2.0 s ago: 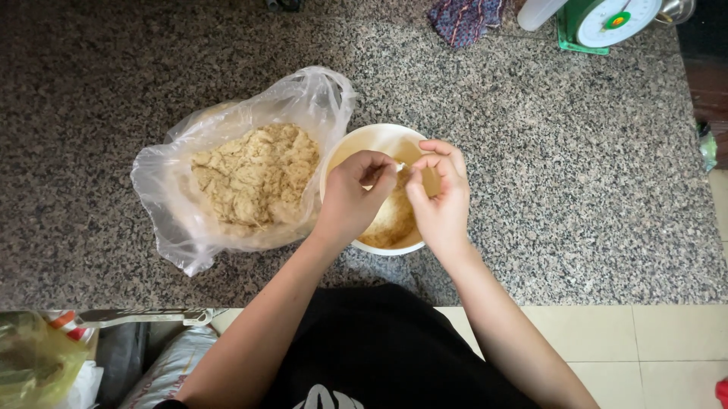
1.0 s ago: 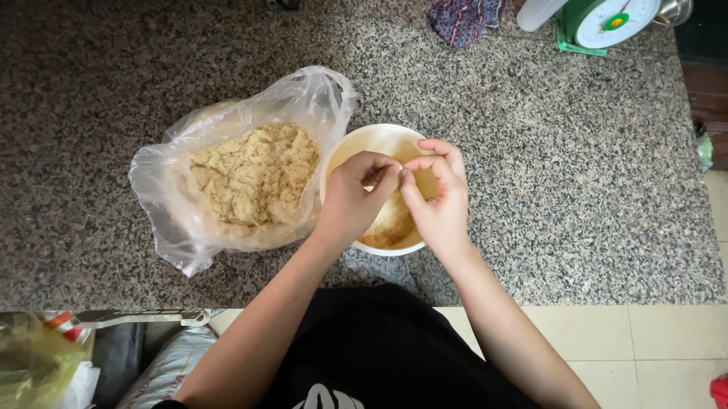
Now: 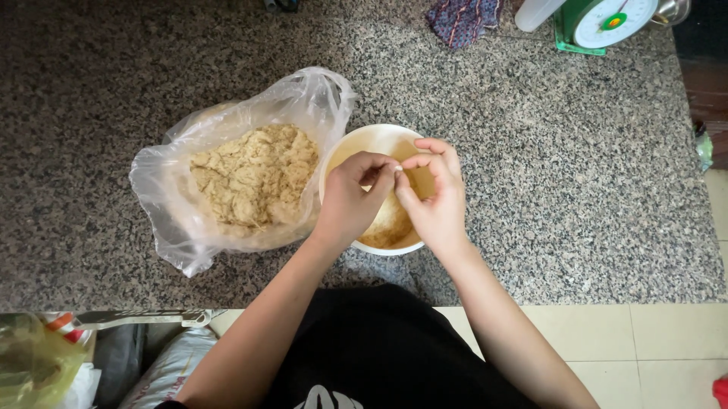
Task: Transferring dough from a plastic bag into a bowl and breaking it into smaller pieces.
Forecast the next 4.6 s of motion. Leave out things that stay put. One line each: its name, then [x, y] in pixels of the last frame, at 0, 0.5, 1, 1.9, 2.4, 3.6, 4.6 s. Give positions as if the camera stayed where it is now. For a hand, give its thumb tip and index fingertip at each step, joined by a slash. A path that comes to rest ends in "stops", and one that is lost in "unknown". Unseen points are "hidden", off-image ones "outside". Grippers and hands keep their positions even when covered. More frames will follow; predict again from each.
left hand: [391, 170]/[394, 166] [387, 172]/[388, 152] [385, 168]/[381, 147] stops
right hand: [400, 177]/[409, 168] [396, 181]/[406, 170] [410, 174]/[417, 169] [403, 178]/[407, 175] [399, 177]/[404, 170] [415, 170]/[421, 167] [411, 172]/[418, 164]

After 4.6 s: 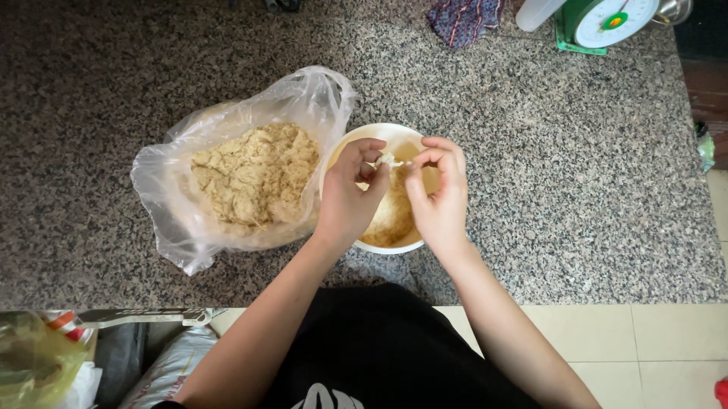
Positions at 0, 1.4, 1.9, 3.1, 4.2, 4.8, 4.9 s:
left hand: [387, 168]/[380, 147] [388, 169]/[384, 150] [394, 173]/[390, 149] [386, 170]/[381, 150] [398, 176]/[391, 172] stops

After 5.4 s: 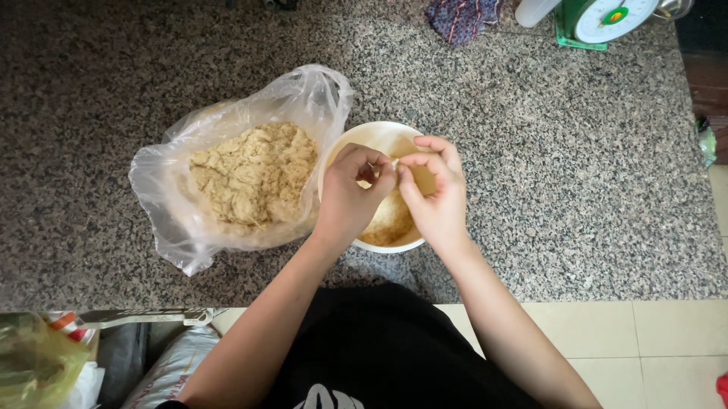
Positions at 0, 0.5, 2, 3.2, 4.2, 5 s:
left hand: [390, 168]/[384, 167] [391, 174]/[386, 168] [387, 171]/[382, 150] [386, 168]/[381, 153] [398, 174]/[389, 170] [393, 170]/[389, 166]

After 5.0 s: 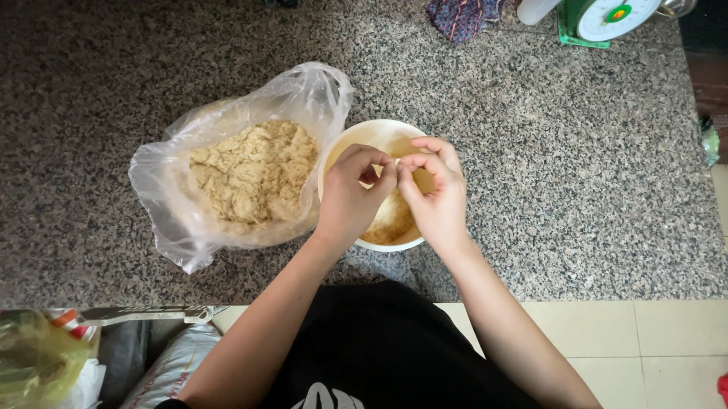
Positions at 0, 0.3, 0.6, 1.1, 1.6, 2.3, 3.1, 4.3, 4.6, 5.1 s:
left hand: [394, 169]/[389, 165] [392, 171]/[388, 165] [396, 174]/[388, 169] [387, 165]/[386, 159] [392, 170]/[385, 168] [389, 162]/[387, 159] [331, 179]/[328, 166] [253, 141]/[254, 137] [254, 142]/[249, 135] [252, 140]/[252, 129]

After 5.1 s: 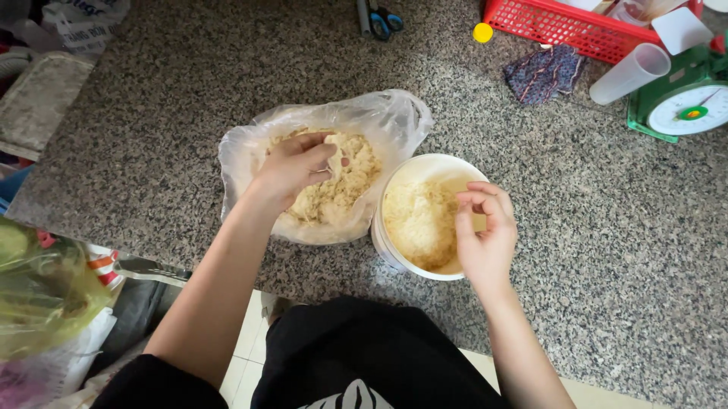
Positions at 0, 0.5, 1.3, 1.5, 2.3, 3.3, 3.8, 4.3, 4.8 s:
stringy pale dough piece: [334, 152] [336, 150] [334, 166] [332, 167] hidden [332, 176] [364, 171] [405, 166] [442, 192]
left hand: [331, 146]/[330, 137] [338, 154]/[333, 136] [329, 167]/[316, 133] [327, 165]/[319, 134] [298, 185]/[311, 164] [333, 164]/[331, 165] [296, 170]/[304, 154] [402, 174]/[400, 140] [435, 200]/[448, 152]

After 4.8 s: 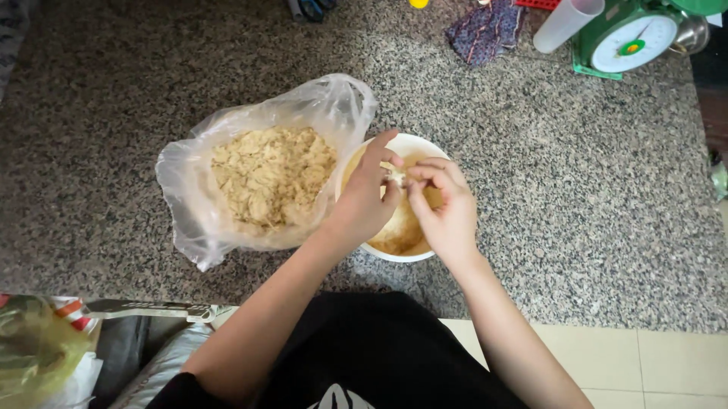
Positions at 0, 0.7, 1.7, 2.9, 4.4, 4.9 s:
left hand: [391, 186]/[394, 135] [397, 182]/[385, 131] [393, 180]/[383, 132] [392, 177]/[396, 159] [398, 183]/[392, 152] [391, 179]/[389, 148]
right hand: [412, 185]/[413, 175] [411, 187]/[414, 182] [438, 175]/[440, 175] [408, 183]/[411, 176] [409, 186]/[411, 179] [430, 177]/[432, 176]

